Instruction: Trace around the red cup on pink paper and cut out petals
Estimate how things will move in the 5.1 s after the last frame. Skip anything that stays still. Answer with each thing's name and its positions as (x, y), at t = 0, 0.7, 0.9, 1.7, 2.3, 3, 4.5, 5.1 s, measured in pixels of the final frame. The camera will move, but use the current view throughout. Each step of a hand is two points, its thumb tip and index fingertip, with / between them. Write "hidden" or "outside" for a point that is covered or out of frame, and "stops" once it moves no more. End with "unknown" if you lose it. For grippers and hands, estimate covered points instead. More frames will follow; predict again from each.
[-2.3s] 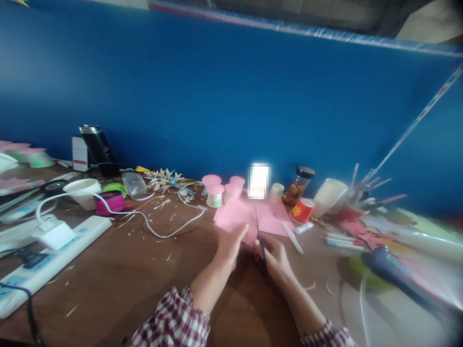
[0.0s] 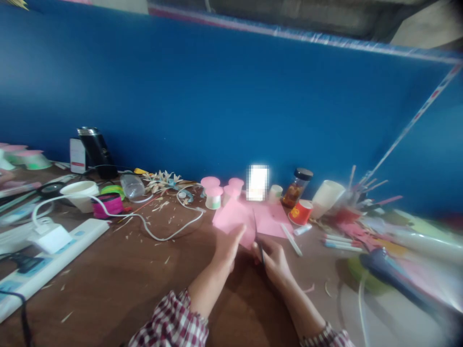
right hand: (252, 244)/(254, 255) (250, 245)/(251, 250) (251, 244)/(250, 247) (251, 244)/(255, 256) stops

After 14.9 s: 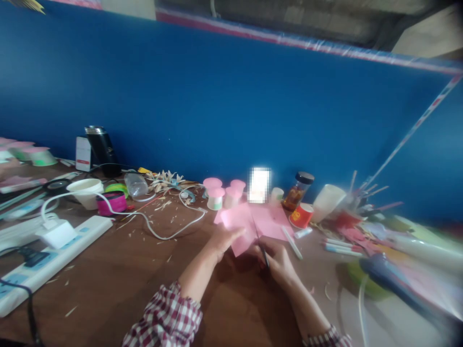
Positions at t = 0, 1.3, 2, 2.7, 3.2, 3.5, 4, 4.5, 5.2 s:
small pink paper piece: (239, 223) (238, 224) (238, 225) (237, 225) (237, 226) (237, 226) (237, 226) (242, 232) (249, 240)
dark-handled scissors: (260, 244) (259, 243) (259, 243) (259, 244) (258, 245) (258, 245) (258, 246) (256, 249) (275, 234)
right hand: (255, 247)/(254, 253) (254, 248)/(254, 253) (254, 248)/(255, 255) (253, 250)/(256, 258) (253, 250)/(254, 256) (253, 251)/(255, 259) (252, 252)/(256, 260) (251, 254)/(250, 252) (266, 236)/(268, 226)

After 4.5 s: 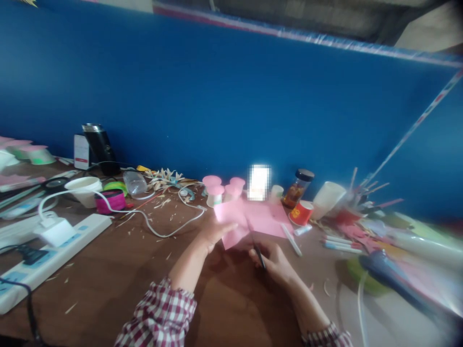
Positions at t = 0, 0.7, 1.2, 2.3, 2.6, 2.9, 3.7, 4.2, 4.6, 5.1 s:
small pink paper piece: (241, 230) (248, 238) (264, 224) (261, 222) (256, 223) (253, 221) (253, 223) (232, 211) (225, 210) (232, 213)
dark-handled scissors: (255, 247) (274, 232) (286, 232) (286, 231) (282, 230) (275, 231) (272, 234) (253, 246) (247, 250) (249, 249)
right hand: (250, 252)/(249, 250) (266, 234)/(267, 224) (275, 231)/(278, 226) (275, 230)/(279, 227) (272, 230)/(275, 225) (265, 234)/(270, 226) (267, 238)/(268, 228) (247, 250)/(246, 241) (241, 257)/(239, 251) (241, 255)/(239, 249)

